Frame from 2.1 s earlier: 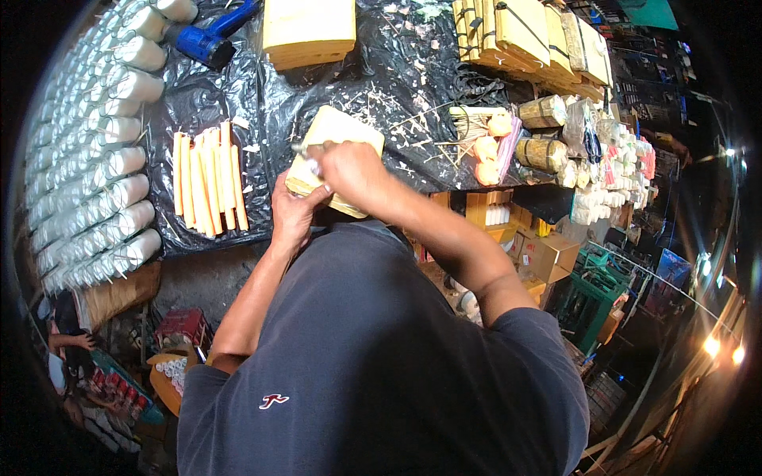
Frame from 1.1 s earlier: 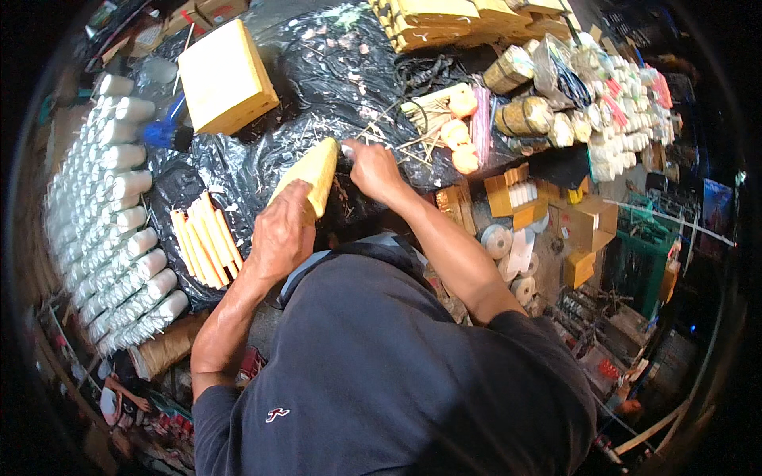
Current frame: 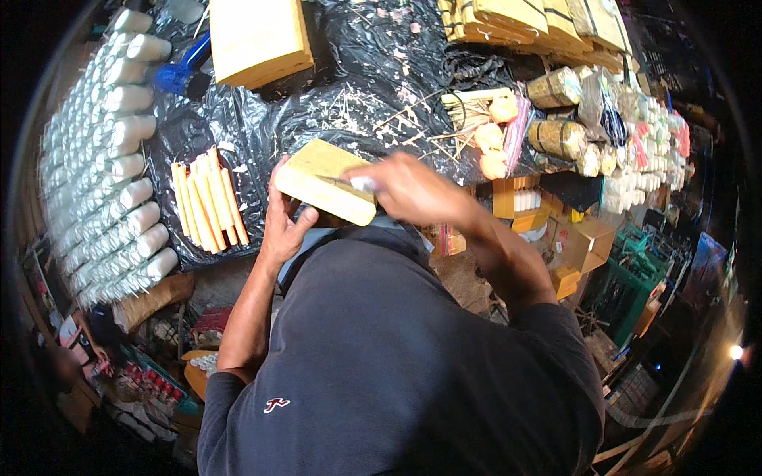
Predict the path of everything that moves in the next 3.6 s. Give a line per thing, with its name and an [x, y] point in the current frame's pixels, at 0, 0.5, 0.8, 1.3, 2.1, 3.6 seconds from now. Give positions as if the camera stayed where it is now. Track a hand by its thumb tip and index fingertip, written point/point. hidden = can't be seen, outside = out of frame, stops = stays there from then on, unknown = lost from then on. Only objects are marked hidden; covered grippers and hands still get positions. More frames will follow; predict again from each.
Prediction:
yellow grooved mold half: [324, 190] [331, 184] [348, 163] [346, 164] stops
yellow grooved mold half: [329, 174] [337, 168] [352, 152] [349, 154] [347, 157] [345, 148]
metal scraper with pink grip: [348, 183] [346, 137] [366, 118] [364, 114] [419, 131] [423, 192]
left hand: [322, 210]/[279, 159] [313, 170]/[294, 145] [332, 147]/[310, 127] stops
right hand: [379, 186]/[346, 171] [360, 151]/[348, 140] [363, 139]/[371, 121] [351, 164]/[340, 141] [412, 151]/[420, 129] [413, 199]/[424, 187]

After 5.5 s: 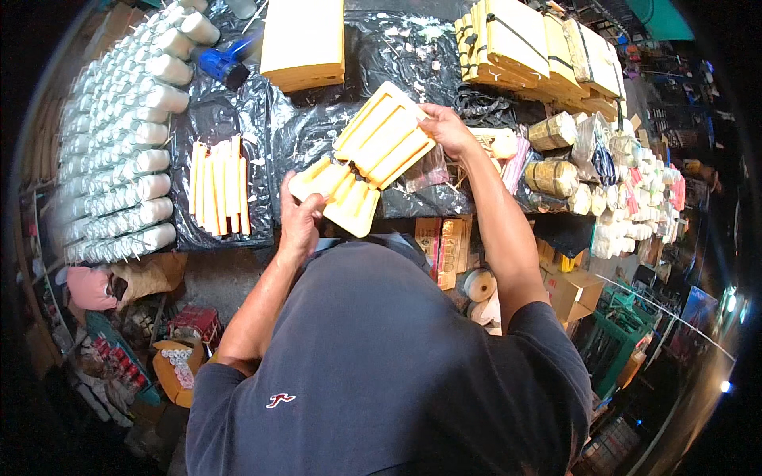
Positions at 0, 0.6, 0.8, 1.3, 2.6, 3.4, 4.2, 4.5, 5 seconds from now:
yellow grooved mold half: [337, 195] [317, 193] [314, 188] [324, 179] [304, 33] [322, 26] [304, 24] stops
yellow grooved mold half: [386, 133] [391, 123] [399, 120] stops
pair of orange candles: [345, 184] [342, 173] [344, 157] [321, 186] [380, 206] [350, 176] [226, 169] [236, 161] hidden
small bunch of orange candles: [388, 137] [392, 126] [400, 122] [400, 122] [400, 122] [400, 122] [400, 122] [403, 127] [408, 142]
left hand: [320, 197]/[305, 172] [295, 218]/[298, 184] [314, 219]/[306, 180] [323, 211]/[311, 176] outside outside [234, 183]/[218, 166] [243, 181]/[230, 160] [379, 142]/[393, 125]
right hand: [413, 120]/[404, 114] [405, 107]/[412, 97] [328, 203]/[329, 190] [321, 178]/[327, 180] [445, 181]/[428, 191] [422, 139]/[406, 144] [397, 144]/[398, 141] [436, 115]/[440, 109] [435, 109]/[435, 111]

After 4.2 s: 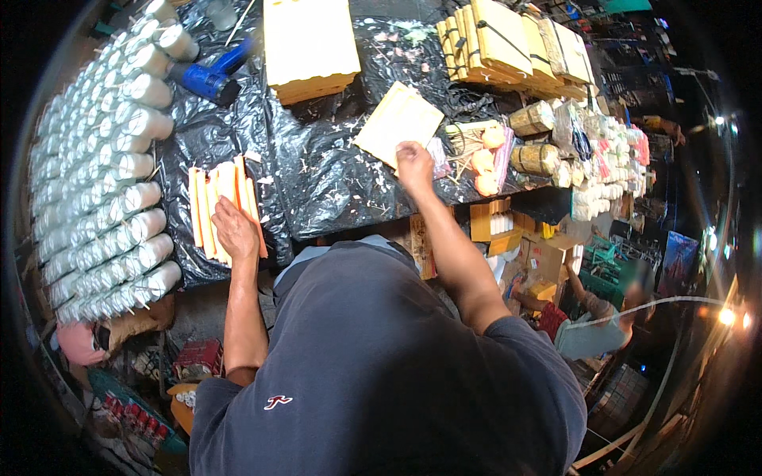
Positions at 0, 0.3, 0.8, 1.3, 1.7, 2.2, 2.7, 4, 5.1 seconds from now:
yellow grooved mold half: [399, 126] [395, 131] [397, 132] [399, 135] [401, 130] [396, 128] [396, 128] [400, 131] [365, 71]
pair of orange candles: [227, 196] [242, 186] hidden hidden hidden hidden hidden hidden hidden
small bunch of orange candles: [401, 127] [400, 133] [405, 147] [403, 156] [408, 151] [414, 152] [188, 212] [202, 202] hidden
left hand: [238, 211]/[219, 195] [251, 206]/[236, 186] [380, 150]/[390, 132] [384, 144]/[398, 126] [384, 143]/[398, 122] [403, 181]/[394, 156] [200, 235]/[188, 229] [225, 214]/[199, 205] [339, 62]/[331, 53]
right hand: [399, 150]/[399, 148] [429, 119]/[430, 112] [425, 112]/[424, 114] [420, 121]/[421, 126] [424, 118]/[421, 124] [427, 122]/[424, 128] [307, 211]/[309, 207] [407, 158]/[421, 162] [391, 89]/[388, 78]

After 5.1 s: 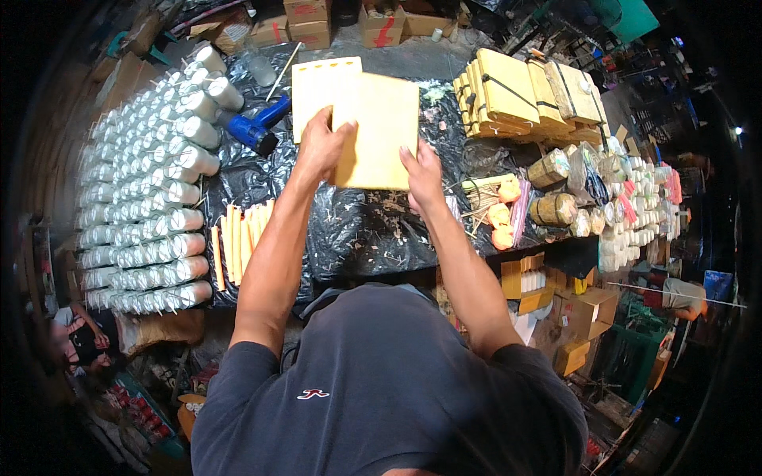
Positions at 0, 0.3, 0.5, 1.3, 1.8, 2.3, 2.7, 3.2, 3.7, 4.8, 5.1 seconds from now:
yellow grooved mold half: [374, 131] [339, 93] [331, 94] [331, 95] [326, 94] [325, 95] [324, 94] [331, 108] stops
yellow grooved mold half: hidden hidden hidden [507, 85] [507, 85] [504, 92] [502, 100] [463, 185] [382, 214] [374, 237] [375, 230]
yellow grooved mold half: hidden hidden hidden [502, 95] [502, 95] [499, 101] [497, 108] [459, 169] [384, 194] [374, 227] [375, 220]
black rubber strap: hidden hidden hidden [509, 89] [509, 89] [505, 97] [503, 106] [471, 188] [386, 225] hidden hidden
left hand: [352, 123]/[348, 114] [318, 84]/[299, 90] [310, 88]/[298, 91] [306, 97]/[298, 93] [302, 96]/[295, 91] [300, 95]/[292, 90] [300, 94]/[291, 89] [406, 170]/[416, 118] [366, 237]/[369, 208] [359, 245]/[361, 222] [357, 242]/[357, 222]
right hand: [400, 146]/[399, 136] [360, 96]/[364, 94] [354, 97]/[356, 94] [409, 110]/[416, 107] [514, 108]/[528, 130] [515, 117]/[512, 127] [511, 123]/[512, 121] [477, 186]/[488, 160] [421, 229]/[416, 219] [392, 229]/[396, 236] [433, 153]/[442, 173]

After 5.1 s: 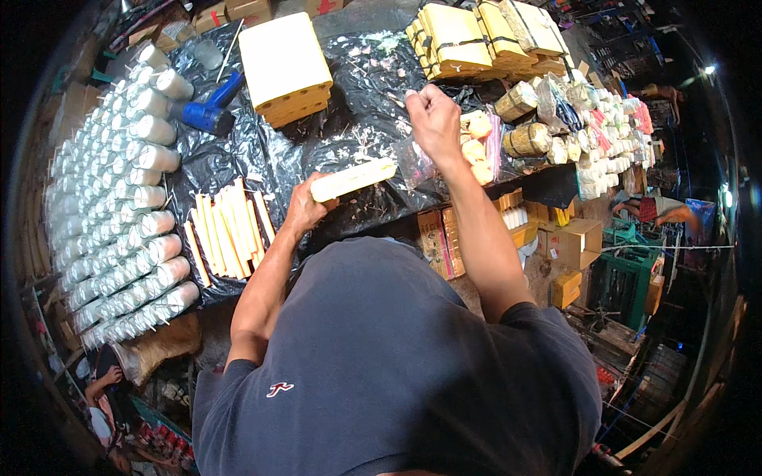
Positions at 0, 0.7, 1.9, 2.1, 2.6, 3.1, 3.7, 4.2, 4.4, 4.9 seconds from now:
metal scraper with pink grip: [414, 163] [414, 163] [446, 161] [417, 172] [398, 169] [392, 160] [399, 156] [417, 157] [424, 157] [424, 157]
yellow grooved mold half: [351, 175] [354, 170] [356, 170] [354, 168] [350, 170] [347, 169] [342, 166] [352, 167] [350, 163] [355, 138]
left hand: [336, 201]/[333, 181] [331, 176]/[313, 170] [336, 175]/[325, 171] [338, 172]/[326, 169] [345, 170]/[322, 166] [347, 169]/[321, 164] [348, 172]/[322, 163] [340, 177]/[319, 166] [338, 180]/[315, 166] [347, 200]/[333, 187]
right hand: [403, 96]/[414, 115] [397, 164]/[373, 167] [439, 168]/[444, 150] [426, 180]/[435, 159] [415, 179]/[418, 158] [406, 151]/[410, 146] [405, 164]/[424, 143] [382, 154]/[379, 132] [372, 175]/[359, 160] [373, 127]/[367, 124]

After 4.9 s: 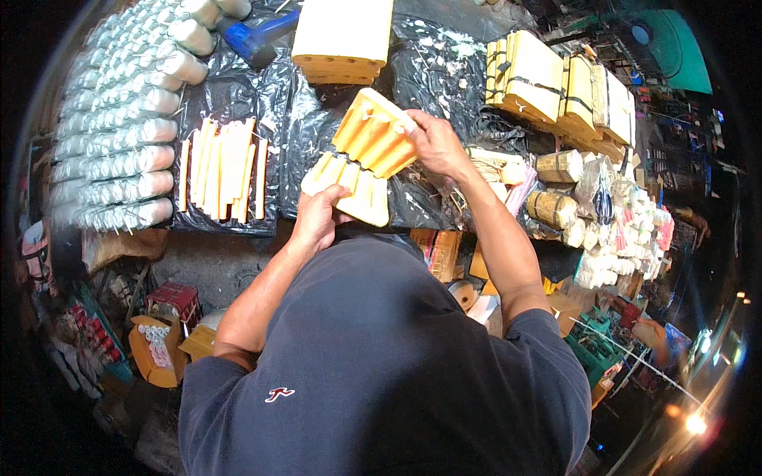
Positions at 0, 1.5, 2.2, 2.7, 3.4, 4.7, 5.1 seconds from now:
yellow grooved mold half: [346, 188] [326, 156] [274, 158] [279, 148] [327, 67] [346, 13] [346, 13]
yellow grooved mold half: [377, 132] [388, 145] [388, 145] [388, 145] [388, 145] [405, 141] [371, 144]
left hand: [345, 188]/[338, 167] [262, 147]/[289, 134] [301, 106]/[337, 102] [296, 94]/[330, 94] [300, 40]/[295, 39] [407, 102]/[404, 107] [347, 115]/[355, 117]
right hand: [404, 125]/[401, 118] [395, 155]/[377, 142] [303, 236]/[299, 200] [271, 239]/[249, 186] [368, 85]/[375, 67] [426, 121]/[435, 110] [372, 127]/[376, 120]

